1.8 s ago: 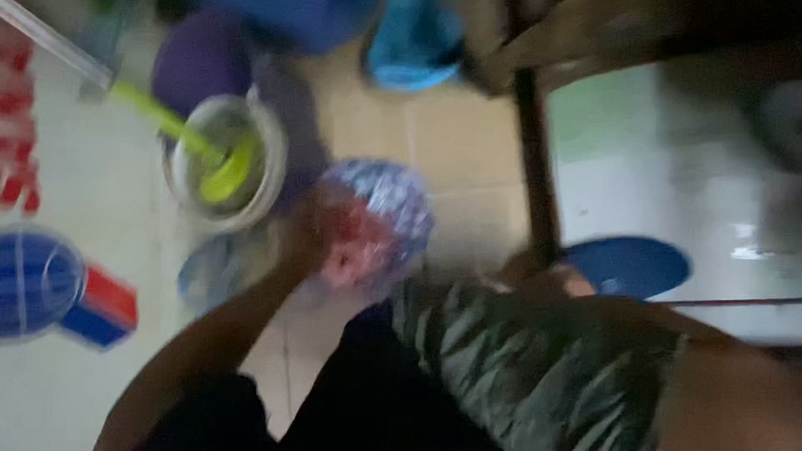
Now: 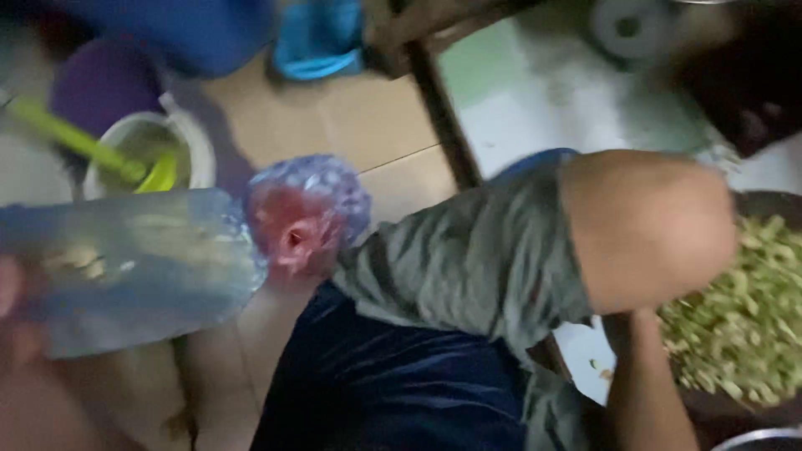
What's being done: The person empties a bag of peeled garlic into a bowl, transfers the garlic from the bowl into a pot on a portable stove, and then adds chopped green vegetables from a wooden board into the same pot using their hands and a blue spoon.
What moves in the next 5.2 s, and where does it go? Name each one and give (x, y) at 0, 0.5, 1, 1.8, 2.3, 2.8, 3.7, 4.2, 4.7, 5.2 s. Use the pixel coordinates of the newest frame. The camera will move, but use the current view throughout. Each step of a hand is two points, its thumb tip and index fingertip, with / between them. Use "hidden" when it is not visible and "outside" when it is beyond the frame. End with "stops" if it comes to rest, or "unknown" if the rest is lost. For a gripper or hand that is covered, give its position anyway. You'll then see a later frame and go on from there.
blue plastic bag of peeled garlic: hidden (629, 74) (737, 95) (712, 41) (655, 91) (672, 95) stops
handful of peeled garlic cloves: hidden hidden hidden hidden hidden hidden (662, 88) (699, 62) outside outside

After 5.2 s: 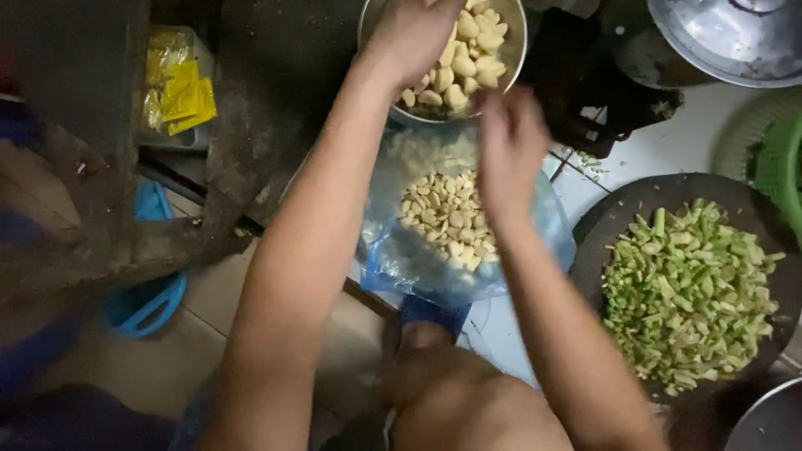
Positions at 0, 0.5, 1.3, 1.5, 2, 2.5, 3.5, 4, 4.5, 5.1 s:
small steel bowl: (442, 48) (442, 48) (442, 48) (442, 48) (442, 48) (442, 48) outside outside outside outside
round metal pot lid with knob: (739, 19) (739, 19) (739, 19) (739, 19) (739, 19) (739, 19) outside outside outside (679, 275)
blue plastic spoon: hidden hidden hidden hidden hidden hidden hidden (690, 59) (690, 59) (690, 37)
handful of peeled garlic cloves: hidden hidden (464, 227) (470, 234) (462, 25) (442, 27) hidden hidden hidden hidden
left hand: outside (446, 216)/(434, 195) (455, 197)/(457, 197) (460, 201)/(462, 199) (452, 4)/outside (440, 18)/(437, 4) outside outside outside outside
right hand: (482, 114)/(482, 100) (445, 217)/(458, 187) (479, 202)/(470, 194) (493, 207)/(480, 199) (493, 4)/outside (468, 6)/outside outside outside outside (729, 46)/(752, 67)

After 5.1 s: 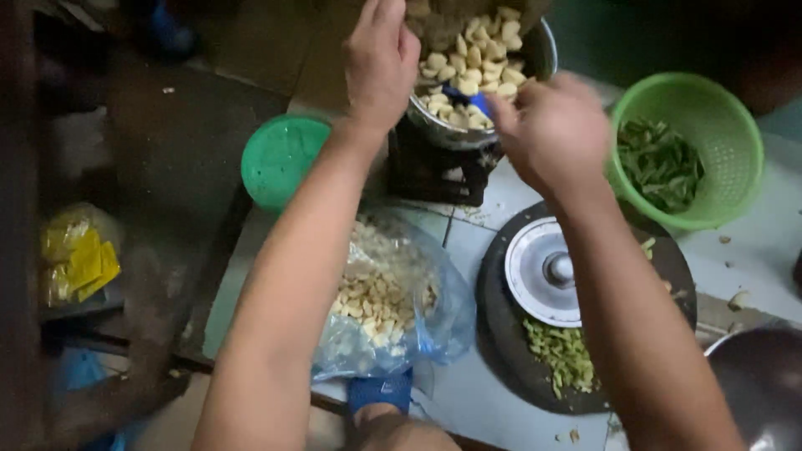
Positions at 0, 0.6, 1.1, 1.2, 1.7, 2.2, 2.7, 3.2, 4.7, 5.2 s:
blue plastic bag of peeled garlic: (386, 298) (386, 298) (386, 298) (386, 298) (386, 298) (386, 298) (386, 298) (368, 294) outside (185, 447)
small steel bowl: (476, 19) outside (478, 6) (479, 11) outside outside (284, 138) (302, 148) stops
blue plastic spoon: (479, 103) (512, 56) (453, 45) (462, 71) (514, 9) (556, 57) (580, 81) (429, 284) hidden (680, 271)
left hand: (407, 21)/(404, 3) (398, 27)/(389, 18) (401, 33)/(399, 20) (405, 33)/(401, 18) (405, 35)/(402, 21) (404, 24)/(398, 8) (261, 188)/(261, 184) (314, 333)/(276, 303) outside (113, 446)/(85, 441)
right hand: (499, 107)/(526, 113) (566, 101)/(566, 98) (511, 91)/(501, 36) (511, 100)/(505, 50) (556, 69)/outside (585, 109)/(589, 55) (571, 154)/(571, 134) (435, 327)/(459, 296) unknown

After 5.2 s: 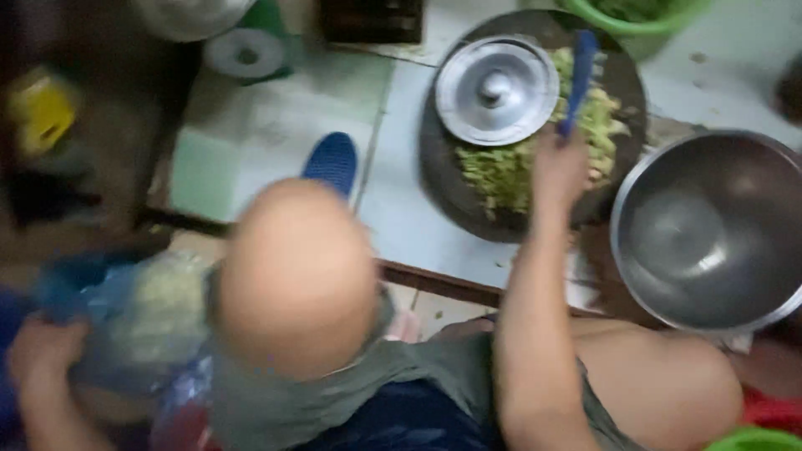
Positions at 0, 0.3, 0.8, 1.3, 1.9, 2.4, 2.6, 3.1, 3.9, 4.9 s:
round metal pot lid with knob: (496, 90) (496, 90) (484, 88) (586, 145) (584, 129) (584, 129) (584, 129) (584, 129) (584, 129) (585, 103)
blue plastic spoon: (579, 81) (590, 112) (553, 188) stops
handful of chopped green stalks: hidden hidden hidden hidden (475, 157) (482, 166) (493, 161) (488, 48) outside outside
left hand: (77, 317)/(52, 314) (236, 178)/(230, 148) (357, 128)/(379, 110) (409, 86)/(423, 82) (463, 138)/(468, 112) (486, 144)/(491, 138) (495, 142)/(500, 137) (478, 32)/(485, 21) outside outside
right hand: (552, 131)/(561, 130) (567, 142)/(577, 149) (464, 97)/(492, 71) (587, 137)/(609, 132) (483, 163)/(521, 160) (498, 160)/(500, 151) (509, 156)/(508, 146) (495, 27)/(502, 4) outside (589, 107)/(632, 92)

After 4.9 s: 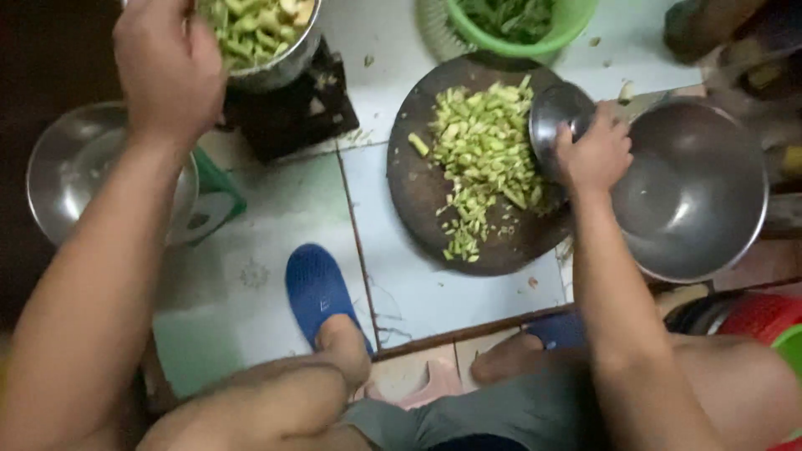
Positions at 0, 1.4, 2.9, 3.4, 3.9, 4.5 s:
round metal pot lid with knob: (564, 129) (162, 28) hidden hidden (219, 4) outside
blue plastic spoon: (568, 211) (568, 211) (568, 211) (568, 211) (568, 211) (557, 132)
left hand: (198, 24)/(208, 22) outside unknown
right hand: (567, 130)/(600, 105) outside (373, 208)/(367, 191) (438, 231)/(421, 207) (413, 182)/(394, 150) (525, 187)/(548, 163)

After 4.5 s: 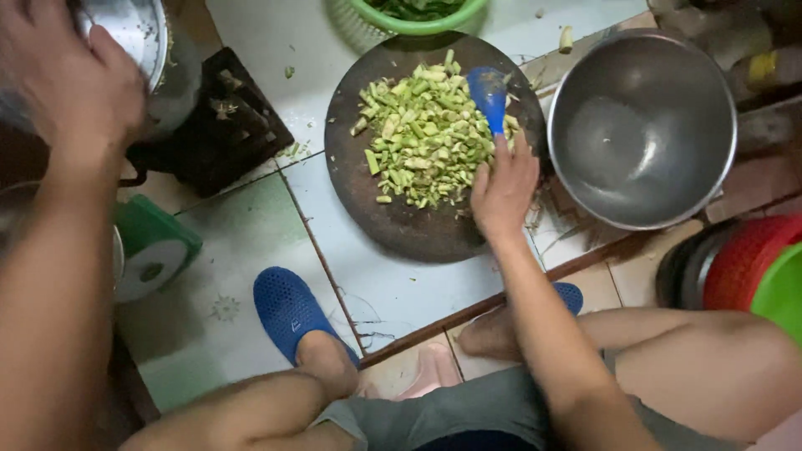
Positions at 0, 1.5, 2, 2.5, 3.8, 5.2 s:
round metal pot lid with knob: (88, 38) (83, 12) (48, 25) (85, 80) (30, 41) (4, 19)
large steel mixing bowl: (642, 129) (632, 123) (635, 97) (339, 185) (276, 265) (296, 234)
round dark wooden chopping board: (435, 147) (435, 147) (435, 147) (435, 147) (447, 119) (445, 92)
left hand: (90, 66)/(65, 20) (86, 38)/outside (76, 44)/outside (130, 57)/(121, 72) (67, 39)/outside (144, 85)/(59, 6)
right hand: (478, 168)/(495, 137) (580, 186)/(568, 184) (583, 194)/(586, 192) (437, 234)/(434, 233) (458, 212)/(439, 228) (397, 217)/(404, 212)

